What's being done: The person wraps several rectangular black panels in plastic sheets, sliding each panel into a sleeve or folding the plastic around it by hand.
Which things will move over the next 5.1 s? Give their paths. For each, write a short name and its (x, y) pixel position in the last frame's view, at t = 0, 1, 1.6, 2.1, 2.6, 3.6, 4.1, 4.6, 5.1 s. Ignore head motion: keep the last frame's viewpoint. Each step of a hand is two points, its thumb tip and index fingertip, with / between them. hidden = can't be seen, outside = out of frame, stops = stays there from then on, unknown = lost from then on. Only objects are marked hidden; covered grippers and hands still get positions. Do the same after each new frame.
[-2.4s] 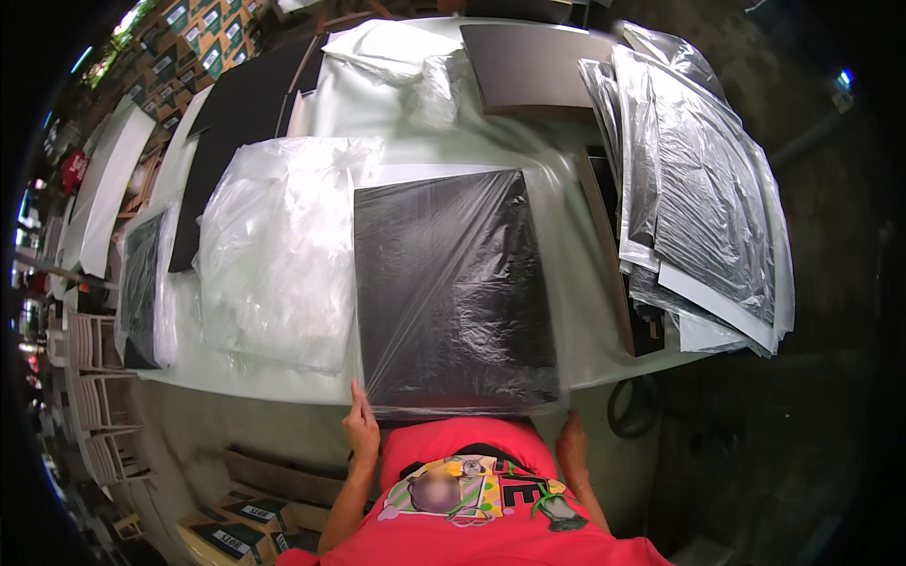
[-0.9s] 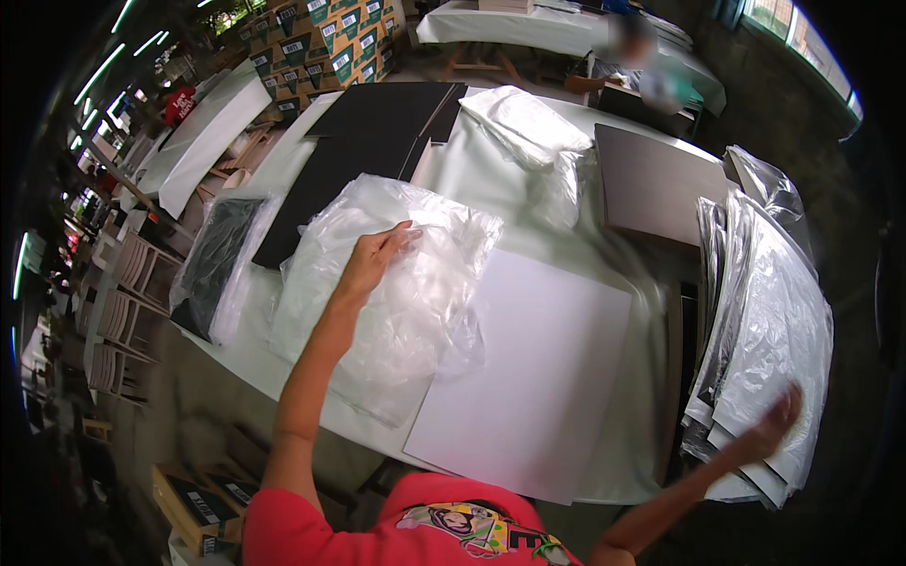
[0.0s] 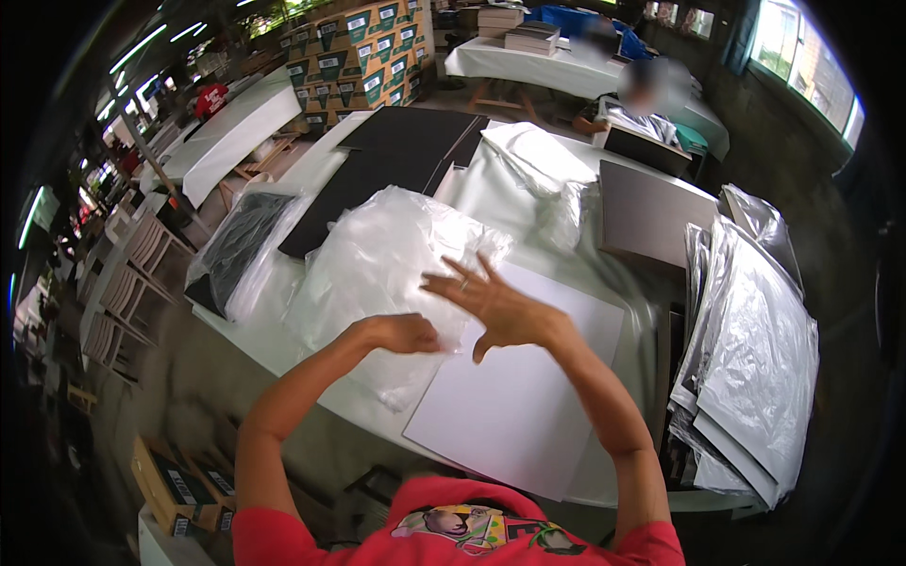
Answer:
black and white rectangular panel: (517, 385) (517, 385) (517, 385) (517, 385) (517, 385) (517, 385) (517, 385) (528, 362) (525, 358)
clear plastic sleeve: (396, 290) (551, 404) (489, 380) (582, 411) (475, 385) (561, 307) (548, 290) (562, 282) (561, 275)
left hand: (437, 353)/(415, 349) (352, 294)/(385, 287) (394, 308)/(435, 293) (537, 410)/(579, 352) (336, 346)/(384, 338) (487, 289)/(496, 295) (472, 270)/(483, 251) (493, 254)/(502, 253) (482, 259)/(496, 273)
right hand: (475, 353)/(434, 294) (566, 457)/(559, 444) (591, 413)/(578, 400) (585, 383)/(591, 371) (587, 428)/(577, 429) (617, 341)/(627, 321) (608, 337)/(616, 315) (635, 333)/(637, 324) (628, 336)/(623, 331)

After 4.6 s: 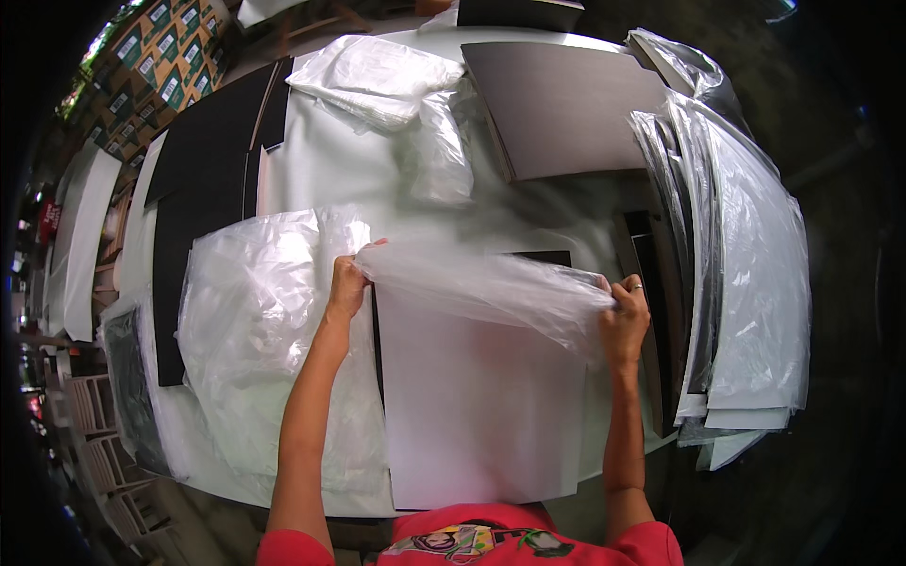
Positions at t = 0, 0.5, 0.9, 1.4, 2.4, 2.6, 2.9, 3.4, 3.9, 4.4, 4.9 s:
black and white rectangular panel: (481, 375) (478, 371) (489, 377) (523, 397) (541, 453) (551, 526) outside (762, 276) (769, 292) (729, 471) (729, 471)
clear plastic sleeve: (488, 290) (482, 269) (491, 302) (533, 363) (543, 458) (554, 539) outside (761, 270) (770, 293) (729, 471) (729, 471)
clear plastic sleeve: (276, 340) (276, 340) (276, 340) (276, 340) (276, 340) (276, 340) (276, 340) (276, 340) (254, 389) (211, 428) (199, 430)
left hand: (374, 258)/(385, 245) (362, 281)/(390, 284) (372, 338)/(402, 342) (375, 458)/(387, 452) (422, 519)/(409, 499) (453, 516)/(444, 493) (439, 518)/(411, 495) (273, 248)/(223, 272) (245, 298)/(237, 280) (236, 364)/(236, 343) (216, 376)/(222, 355)
right hand: (607, 299)/(607, 285) (593, 287)/(582, 274) (598, 326)/(598, 325) (596, 458)/(602, 448) (611, 511)/(619, 500) (567, 518)/(574, 497) (610, 478)/(618, 461) (786, 364)/(788, 359) (785, 379)/(793, 374) (251, 386)/(216, 340) (240, 359)/(217, 355)

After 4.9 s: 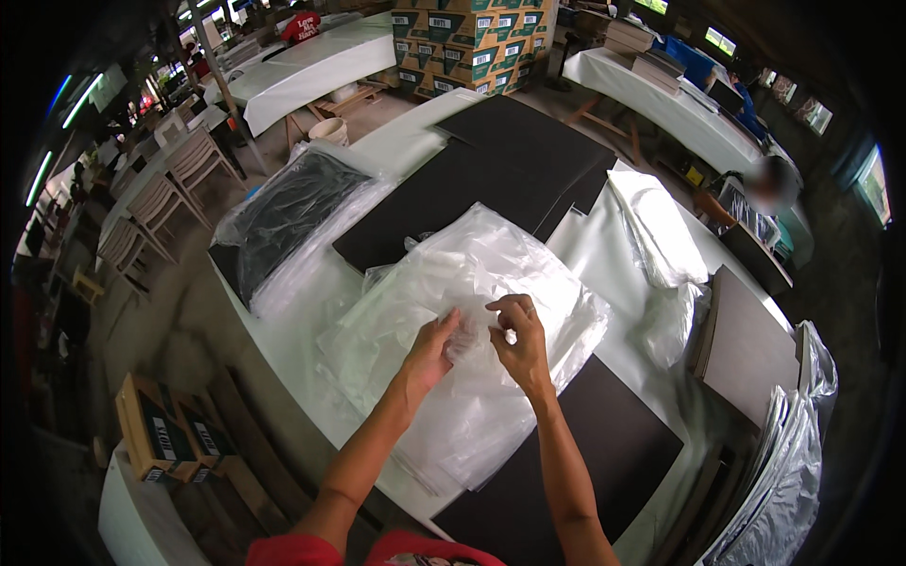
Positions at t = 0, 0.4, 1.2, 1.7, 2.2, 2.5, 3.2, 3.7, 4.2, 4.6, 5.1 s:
clear plastic sleeve: (460, 347) (461, 342) (151, 347) (352, 450) (483, 556) outside outside (550, 527) (496, 494) (578, 449) (601, 434)
left hand: (460, 317)/(472, 308) (459, 313)/(476, 321) (65, 446)/(51, 412) (487, 530)/(526, 513) outside (510, 540)/(519, 508) outside (461, 468)/(479, 432) (494, 410)/(522, 382) (536, 367)/(570, 343) (547, 385)/(581, 366)
right hand: (502, 330)/(497, 311) (476, 332)/(483, 317) (538, 291)/(539, 289) (506, 559)/(474, 558) outside outside outside (674, 562)/(655, 540) (637, 565)/(626, 538) (655, 506)/(660, 485) (676, 468)/(689, 455)

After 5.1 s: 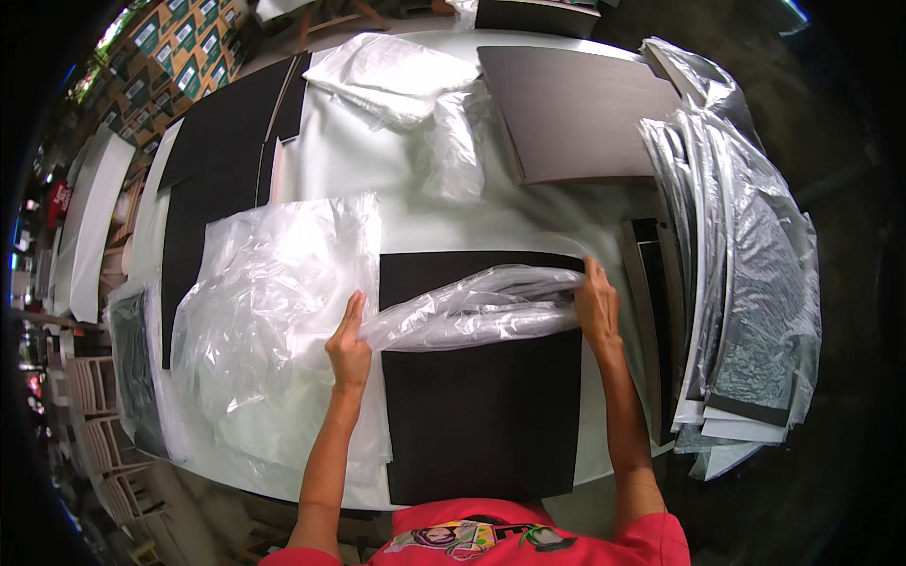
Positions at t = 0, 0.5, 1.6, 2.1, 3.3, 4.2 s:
black and white rectangular panel: (481, 379) (481, 376) (483, 374) (490, 375) (510, 435) (753, 262)
clear plastic sleeve: (474, 308) (491, 292) (488, 268) (491, 339) (507, 422) (752, 261)
left hand: (352, 331)/(360, 290) (370, 248)/(385, 231) (357, 302)/(377, 299) (370, 429)/(358, 414) (399, 523)/(384, 499) (283, 358)/(214, 341)
right hand: (583, 288)/(588, 264) (623, 316)/(618, 296) (605, 288)/(603, 273) (603, 401)/(601, 398) (569, 534)/(585, 513) (779, 387)/(784, 397)

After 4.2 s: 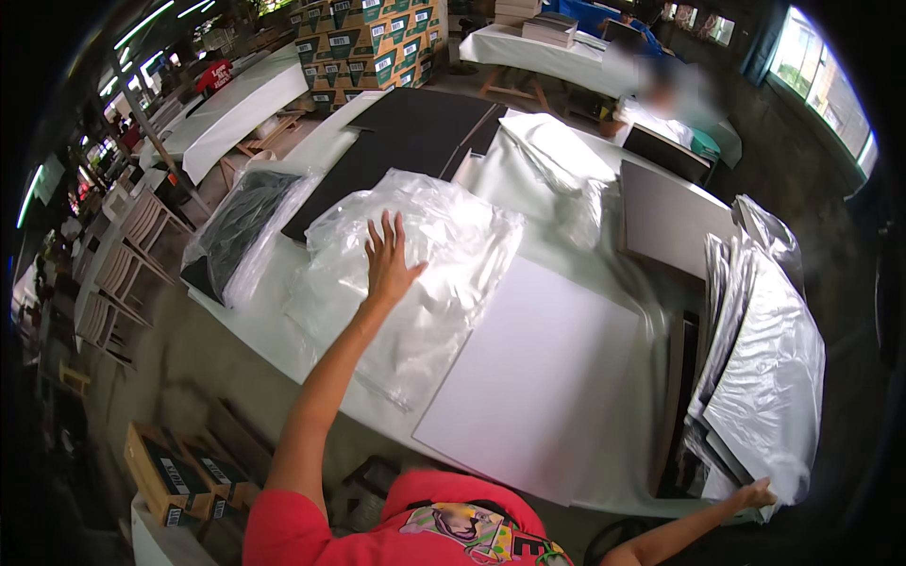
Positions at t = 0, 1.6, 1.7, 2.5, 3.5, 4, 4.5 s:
clear plastic sleeve: (403, 276) (533, 281) (525, 286) (539, 296) (520, 343) (509, 377) (504, 389)
left hand: (423, 264)/(398, 213) (456, 270)/(448, 238) (459, 271)/(450, 230) (548, 279)/(558, 246) (539, 300)/(541, 304) (518, 364)/(511, 322) (500, 365)/(505, 331)
right hand: (768, 481)/(771, 494) (627, 185)/(615, 197) (623, 182)/(611, 193) (558, 245)/(563, 237) (579, 324)/(626, 276) (530, 359)/(568, 324) (546, 381)/(556, 366)

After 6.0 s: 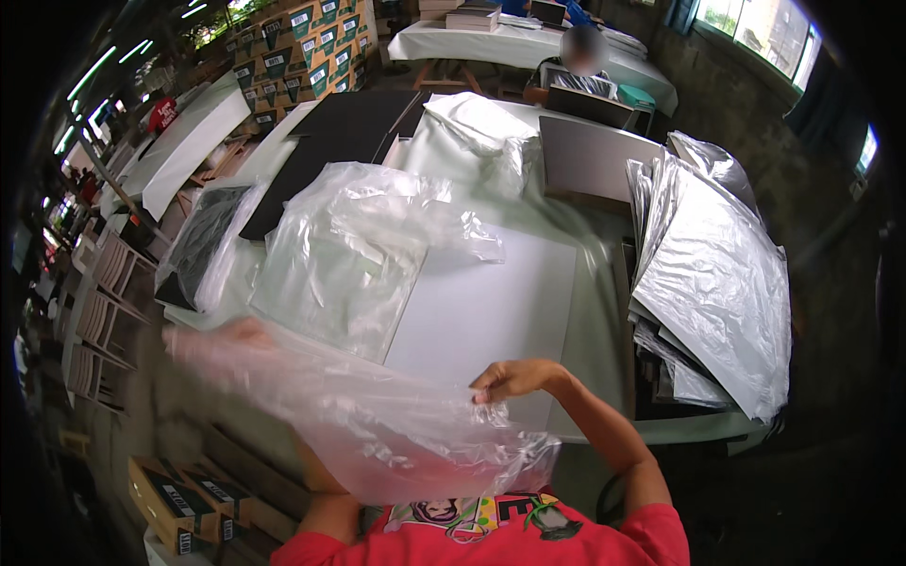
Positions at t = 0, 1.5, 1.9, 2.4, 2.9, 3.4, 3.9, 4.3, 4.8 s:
clear plastic sleeve: (382, 417) (345, 327) (520, 365) (457, 317) (549, 324) (565, 305) (453, 243) (498, 306) (501, 257)
left hand: (210, 366)/(222, 327) (272, 249)/(312, 201) (359, 351)/(410, 312) (268, 221)/(284, 161) (435, 427)/(487, 420) (418, 374)/(477, 379) (316, 167)/(342, 128) (391, 279)/(404, 268) (421, 243)/(437, 215)
right hand: (479, 395)/(478, 399) (510, 345)/(503, 351) (586, 305)/(571, 288) (534, 421)/(518, 405) (673, 242)/(649, 222) (674, 219)/(656, 220) (589, 325)/(541, 307) (598, 324)/(577, 323) (574, 273)/(579, 260)

